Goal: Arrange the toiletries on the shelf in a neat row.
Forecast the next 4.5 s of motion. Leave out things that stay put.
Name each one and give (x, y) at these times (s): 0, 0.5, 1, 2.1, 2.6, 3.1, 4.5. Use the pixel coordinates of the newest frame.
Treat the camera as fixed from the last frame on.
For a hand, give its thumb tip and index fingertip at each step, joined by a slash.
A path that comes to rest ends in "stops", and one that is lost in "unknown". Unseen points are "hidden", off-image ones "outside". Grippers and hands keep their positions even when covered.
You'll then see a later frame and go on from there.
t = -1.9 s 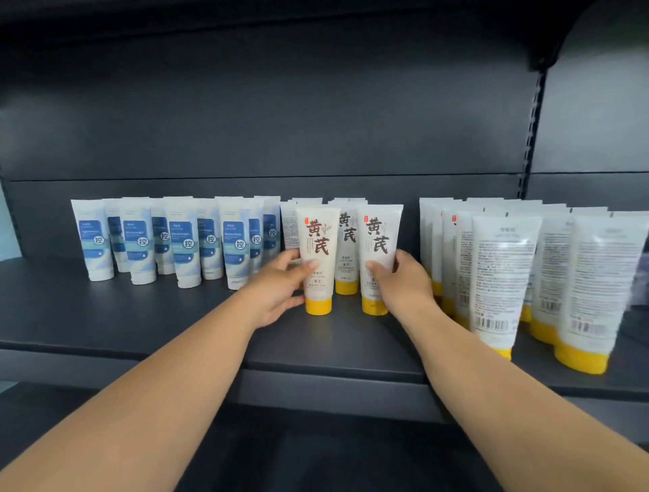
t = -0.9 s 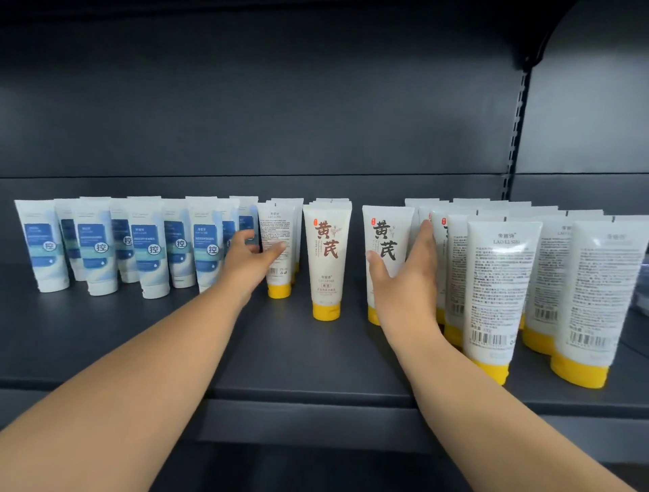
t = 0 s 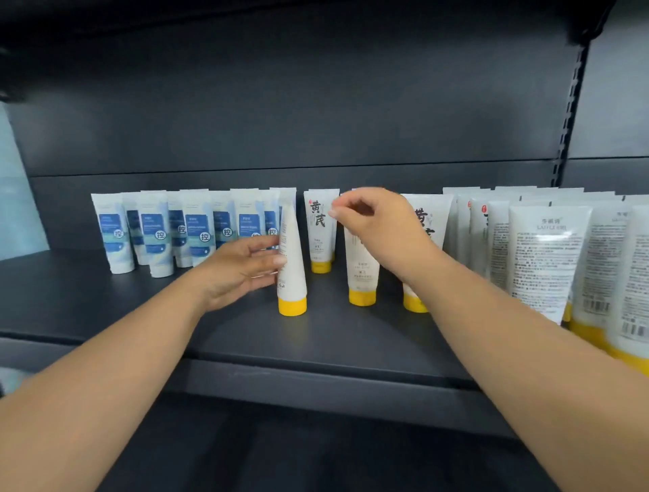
white tube with yellow cap: (291, 258) (292, 255) (306, 253) (295, 244) stops
white tube with yellow cap: (321, 230) (321, 230) (321, 230) (322, 228) (322, 226) (314, 178) (315, 220)
left hand: (289, 260)/(293, 241) (295, 259)/(299, 237) (306, 251)/(306, 231) (300, 207)/(299, 199) (312, 175)/(314, 163) (311, 156)/(310, 154) (311, 201)/(309, 195)
right hand: (329, 206)/(324, 208) (288, 201)/(278, 194) (303, 194)/(309, 194) (318, 197)/(321, 197) (318, 189)/(316, 186) (332, 130)/(338, 132) (352, 185)/(355, 188)

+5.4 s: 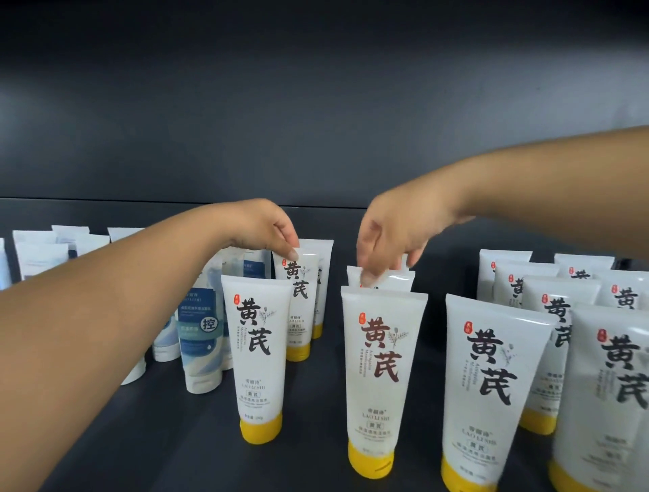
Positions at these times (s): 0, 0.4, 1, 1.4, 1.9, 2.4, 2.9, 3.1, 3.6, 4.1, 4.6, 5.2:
white tube with yellow cap and red-brown lettering: (378, 379) (378, 379) (380, 381) (308, 370) (291, 370) (278, 364) (264, 354) (263, 359) (294, 413) stops
white tube with yellow cap: (487, 394) (487, 394) (487, 394) (487, 394) (487, 394) (436, 362) (399, 358) (397, 363) (521, 457) stops
white tube with yellow cap: (259, 357) (259, 357) (280, 338) (270, 299) (307, 340) stops
white tube with yellow cap: (382, 281) (391, 279) (392, 341) (392, 341) (392, 341) (392, 341) (392, 341) hidden hidden hidden hidden hidden
left hand: (300, 260)/(300, 253) (314, 225)/(306, 226) (295, 289)/(282, 282) (284, 259)/(289, 268) (260, 284)/(269, 263) (292, 299)/(295, 299) (275, 285)/(284, 279) (280, 276)/(285, 271) (489, 330)/(508, 328) outside outside outside
right hand: (357, 284)/(365, 281) (379, 283)/(382, 269) (357, 324)/(369, 307) (285, 304)/(285, 288) (349, 266)/(384, 264) (425, 308)/(420, 305) (373, 305)/(365, 269) (378, 299)/(385, 278) (637, 295)/outside unknown

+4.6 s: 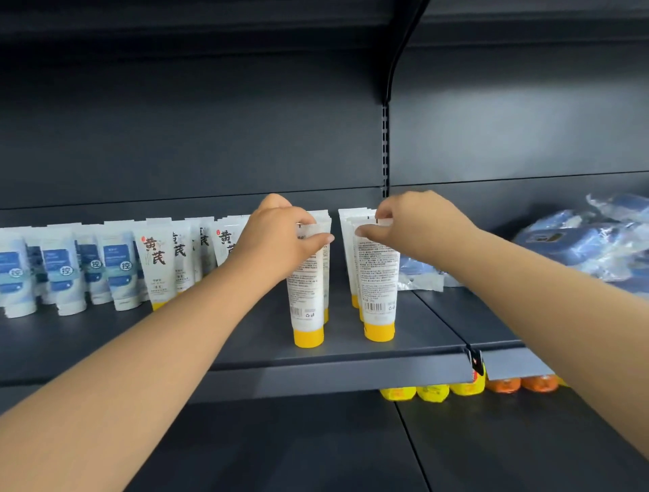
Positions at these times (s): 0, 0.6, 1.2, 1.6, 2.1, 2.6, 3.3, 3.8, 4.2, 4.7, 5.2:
white tube with yellow cap: (307, 284) (292, 285) (284, 286) (190, 269) (128, 279) (129, 276) (135, 266) stops
white tube with yellow cap: (378, 281) (380, 282) (392, 282) (312, 253) (227, 264) (227, 270) (221, 278) stops
white tube with yellow cap: (326, 279) (326, 279) (326, 279) (326, 279) (326, 279) (326, 279) (326, 279) (311, 272) (312, 272) (300, 279) (297, 281)
white tube with yellow cap: (358, 275) (358, 275) (358, 275) (358, 275) (358, 275) (358, 275) (358, 275) (363, 269) (369, 269) (377, 268) (376, 268)
left hand: (331, 227)/(313, 213) (301, 230)/(299, 210) (284, 237)/(282, 228) (189, 228)/(196, 221) (129, 243)/(138, 232) (130, 239)/(143, 232) (172, 207)/(178, 197) (299, 215)/(304, 207) (334, 223)/(325, 213) (307, 226)/(315, 210) (308, 232)/(301, 237)
right hand: (355, 223)/(378, 221) (350, 230)/(385, 212) (378, 237)/(378, 230) (291, 205)/(289, 197) (202, 225)/(208, 216) (205, 236)/(206, 229) (230, 186)/(235, 190) (356, 208)/(360, 209) (338, 220)/(356, 225) (367, 221)/(364, 219) (366, 227)/(367, 227)

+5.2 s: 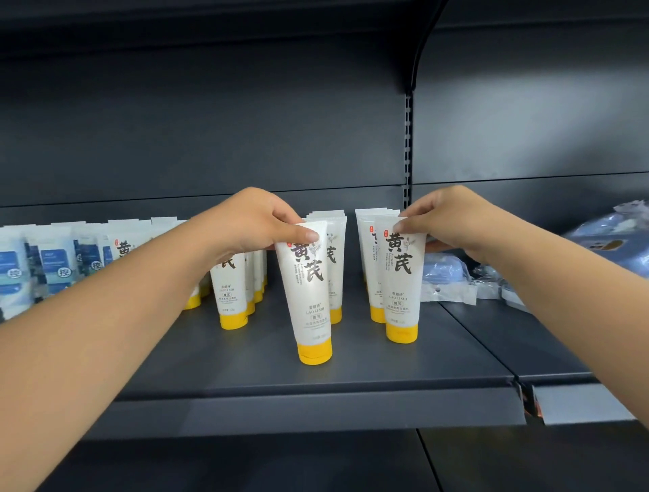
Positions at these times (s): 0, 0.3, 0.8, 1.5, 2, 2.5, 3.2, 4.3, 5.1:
white tube with yellow cap: (308, 291) (238, 279) (110, 294) (115, 291) (76, 293) (78, 293) (74, 295) (121, 260) (121, 260)
white tube with yellow cap: (402, 279) (345, 272) (232, 281) (219, 282) (208, 284) (199, 289) (200, 289) (228, 305) (228, 305)
white tube with yellow cap: (373, 270) (373, 270) (373, 270) (373, 270) (373, 270) (373, 270) (373, 270) (390, 266) (397, 264)
left hand: (322, 235)/(314, 241) (257, 223)/(249, 226) (130, 245)/(120, 248) (125, 255)/(139, 246) (66, 259)/(117, 254) (80, 266)/(121, 257) (111, 247)/(129, 226) (330, 237)/(332, 220) (333, 238)/(339, 224)
right hand: (390, 230)/(391, 230) (338, 217)/(337, 216) (229, 231)/(227, 229) (223, 249)/(215, 240) (214, 250)/(204, 239) (205, 253)/(196, 242) (206, 235)/(207, 226) (380, 227)/(382, 217) (382, 232)/(381, 218)

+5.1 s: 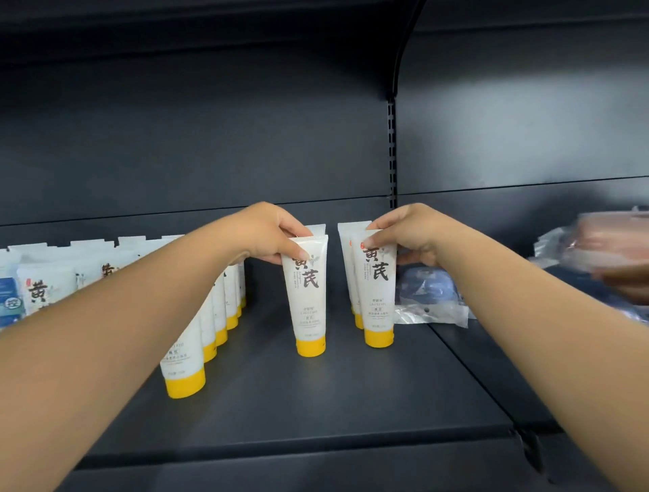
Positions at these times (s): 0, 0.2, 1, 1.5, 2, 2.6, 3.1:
white tube with yellow cap: (48, 287) (48, 287) (48, 287) (47, 331) (76, 331) (268, 321) (294, 316)
white tube with yellow cap: (184, 355) (184, 355) (184, 355) (150, 327) (240, 323) (396, 308) (396, 305)
white tube with yellow cap: (377, 288) (377, 287) (349, 299) stops
left hand: (308, 259)/(316, 242) (307, 257)/(315, 240) (120, 242)/(120, 225) (65, 270)/(59, 255) (121, 246)/(113, 240) (287, 255)/(281, 250) (306, 256)/(305, 250)
right hand: (362, 251)/(360, 235) (359, 250)/(357, 236) (208, 210)/(211, 214) (147, 270)/(147, 266) (237, 258)/(233, 248) (386, 255)/(383, 246) (386, 252)/(381, 242)

